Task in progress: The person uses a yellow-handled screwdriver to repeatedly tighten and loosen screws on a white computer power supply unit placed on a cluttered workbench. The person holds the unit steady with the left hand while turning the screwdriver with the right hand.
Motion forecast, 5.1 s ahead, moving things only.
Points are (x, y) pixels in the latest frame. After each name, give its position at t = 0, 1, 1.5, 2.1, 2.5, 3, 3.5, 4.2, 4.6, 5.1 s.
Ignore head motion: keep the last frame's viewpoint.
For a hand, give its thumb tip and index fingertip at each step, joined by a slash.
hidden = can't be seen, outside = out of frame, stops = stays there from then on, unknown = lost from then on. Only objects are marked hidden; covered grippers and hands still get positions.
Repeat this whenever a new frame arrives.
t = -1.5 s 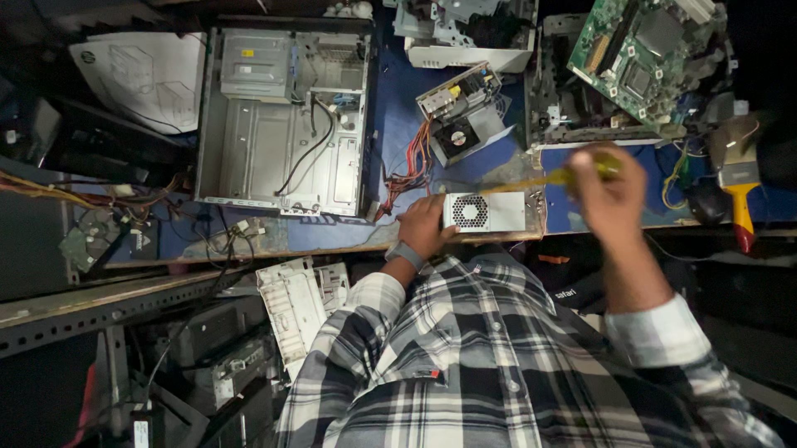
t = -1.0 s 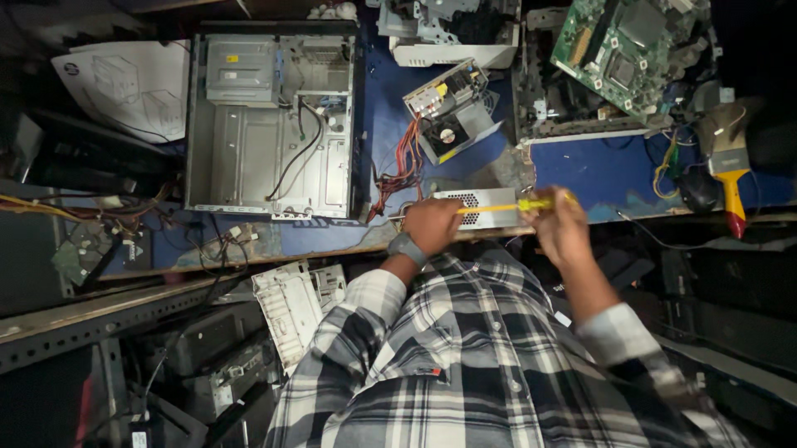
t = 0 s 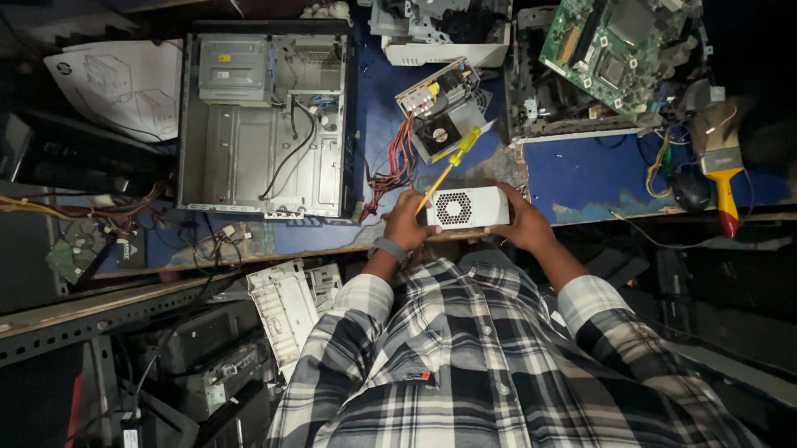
yellow-handled screwdriver: (448, 169) (448, 186) (470, 168) (461, 167) (462, 165) (456, 170) hidden hidden (444, 168) (447, 171)
left hand: (443, 231)/(430, 201) (430, 234)/(417, 211) (442, 205)/(439, 190) (447, 187)/(447, 175) (446, 189)/(444, 175) (445, 188)/(441, 175) (442, 195)/(436, 185) (439, 199)/(437, 184) (434, 189)/(433, 180) (442, 194)/(441, 184)
right hand: (485, 231)/(498, 178) (483, 230)/(486, 181) (475, 164)/(479, 143) (461, 176)/(464, 149) (458, 178)/(463, 150) (453, 182)/(451, 150) (438, 167)/(451, 191) (439, 169)/(463, 190) (442, 187)/(442, 159) (469, 130)/(440, 166)

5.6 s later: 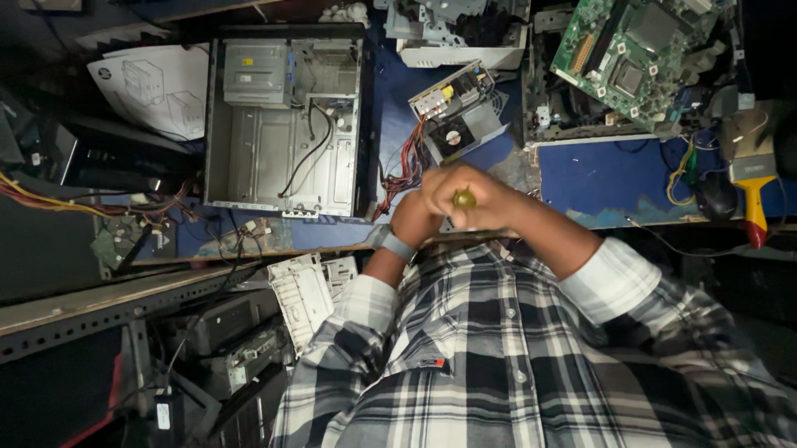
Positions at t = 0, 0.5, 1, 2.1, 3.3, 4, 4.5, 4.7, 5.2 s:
yellow-handled screwdriver: (462, 199) (455, 197) (406, 195) (388, 214) (407, 239) (484, 169) (493, 169) (494, 170) (496, 178)
left hand: (449, 207)/(448, 198) (450, 202)/(449, 182) (440, 200)/(434, 196) (426, 217)/(421, 216) (443, 233)/(440, 226) (484, 195)/(485, 181) (489, 192)/(487, 182) (489, 192)/(483, 185) (481, 198)/(483, 187)
right hand: (457, 224)/(469, 213) (433, 220)/(447, 218) (464, 183)/(467, 174) (445, 201)/(444, 196) (548, 180)/(555, 174) (481, 187)/(482, 152) (490, 186)/(490, 153) (492, 187)/(490, 156) (486, 186)/(484, 174)

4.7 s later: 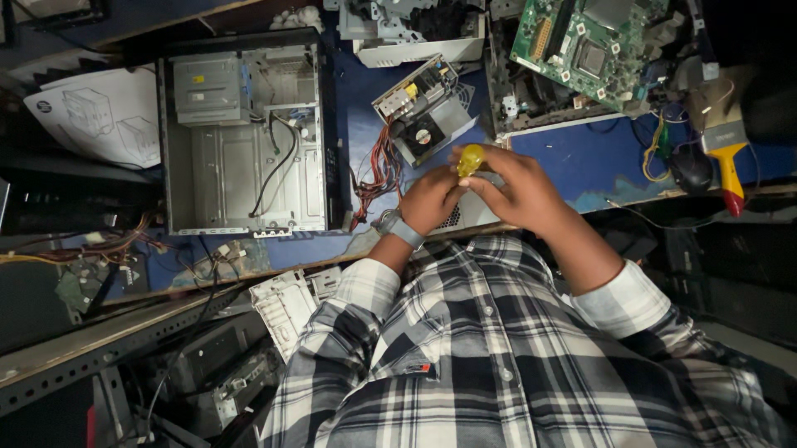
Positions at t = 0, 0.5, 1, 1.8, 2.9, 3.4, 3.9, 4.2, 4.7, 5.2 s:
yellow-handled screwdriver: (468, 165) (471, 173) (476, 171) (472, 168) (493, 189) (484, 180) (481, 175) (485, 190) (470, 160) (487, 176)
left hand: (466, 189)/(460, 181) (460, 195)/(460, 184) (464, 192)/(462, 189) (464, 191)/(467, 182) (466, 199)/(467, 188) (471, 194)/(466, 185) (457, 193)/(460, 183) (469, 197)/(467, 184) (463, 188)/(461, 181) (469, 203)/(475, 192)
right hand: (467, 184)/(461, 152) (460, 184)/(457, 171) (477, 146)/(476, 182) (492, 136)/(461, 163) (515, 191)/(502, 199) (453, 219)/(483, 170) (453, 179)/(468, 157) (464, 211)/(469, 188) (462, 167)/(461, 149) (497, 180)/(503, 189)

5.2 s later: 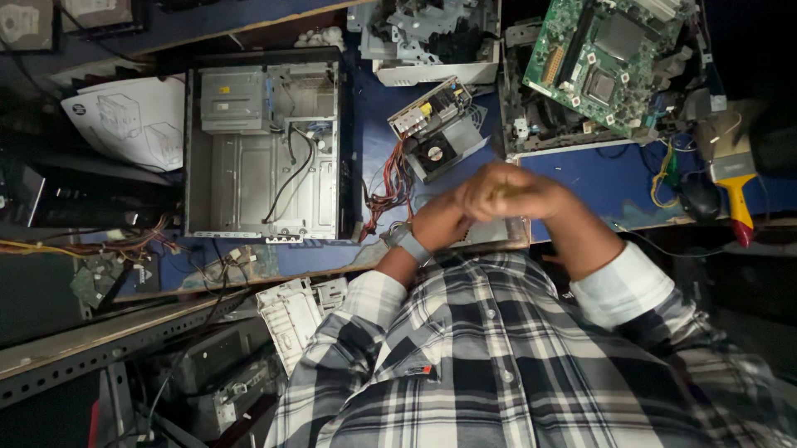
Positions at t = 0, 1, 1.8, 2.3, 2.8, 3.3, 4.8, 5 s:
yellow-handled screwdriver: (496, 195) (477, 188) (491, 227) (452, 200) (400, 209) (397, 214) stops
left hand: (477, 221)/(483, 210) (478, 206)/(473, 192) (483, 226)/(492, 204) (472, 213)/(469, 206) (447, 221)/(438, 214) (442, 227)/(434, 221) (441, 232)/(434, 226) (442, 233)/(434, 226)
right hand: (505, 200)/(511, 209) (466, 231)/(475, 184) (448, 243)/(473, 227) (486, 184)/(482, 169) (467, 215)/(469, 212) (467, 218)/(466, 215) (462, 220)/(453, 211) (465, 224)/(456, 216)

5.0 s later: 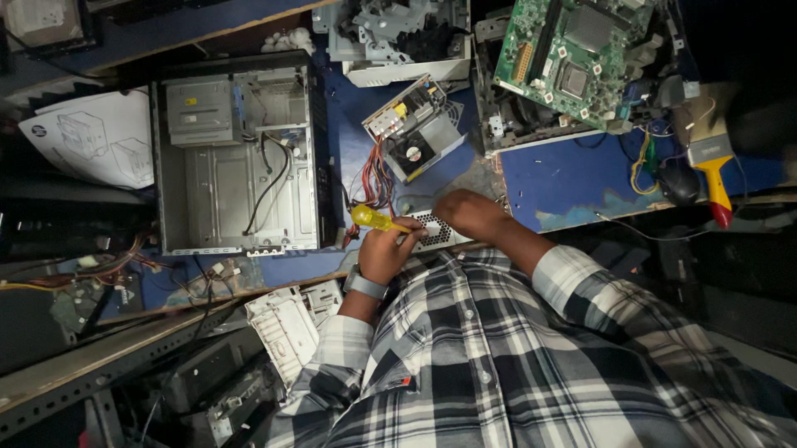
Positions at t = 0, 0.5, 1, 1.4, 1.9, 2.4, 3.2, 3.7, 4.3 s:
yellow-handled screwdriver: (379, 220) (375, 225) (375, 224) (377, 223) (376, 219) (371, 236) (399, 247) (418, 235) hidden
left hand: (426, 233)/(418, 227) (425, 232)/(417, 229) (426, 234)/(418, 227) (428, 233)/(419, 226) (428, 232)/(421, 225) (424, 234)/(423, 229) (437, 246)/(438, 238) (437, 244)/(434, 236) (442, 249)/(445, 236)
right hand: (450, 220)/(440, 213) (448, 216)/(451, 209) (452, 216)/(447, 210) (455, 217)/(443, 209) (451, 214)/(446, 205) (523, 170)/(526, 159) (532, 172)/(532, 160) (439, 265)/(426, 226) (428, 244)/(447, 250)

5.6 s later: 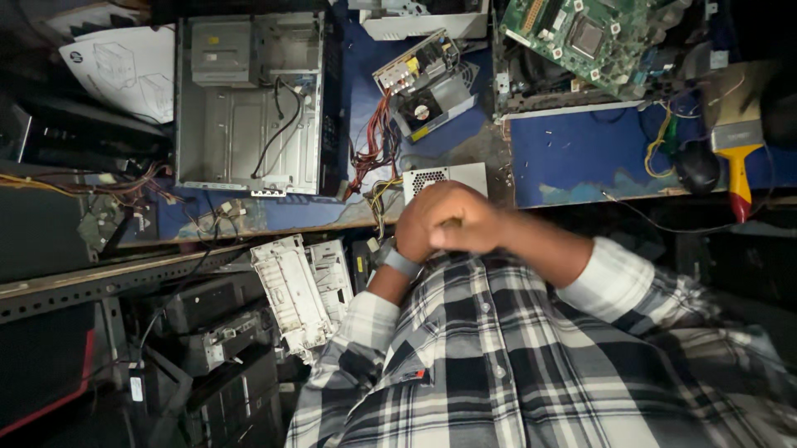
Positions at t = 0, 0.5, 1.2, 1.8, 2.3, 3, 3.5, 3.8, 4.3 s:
yellow-handled screwdriver: hidden (440, 203) (437, 201) (444, 204) (453, 210) (422, 209) (436, 207) (438, 199) (411, 205)
left hand: (456, 209)/(454, 197) (446, 206)/(446, 185) (448, 205)/(436, 188) (448, 207)/(432, 170) (448, 222)/(455, 202) (446, 207)/(435, 191) (448, 205)/(442, 186) (437, 210)/(442, 196) (443, 206)/(437, 203)
right hand: (432, 237)/(452, 236) (434, 230)/(433, 205) (446, 248)/(433, 199) (450, 195)/(432, 194) (474, 204)/(460, 221) (428, 220)/(425, 193) (434, 212)/(429, 196) (447, 214)/(418, 174) (474, 200)/(465, 181)

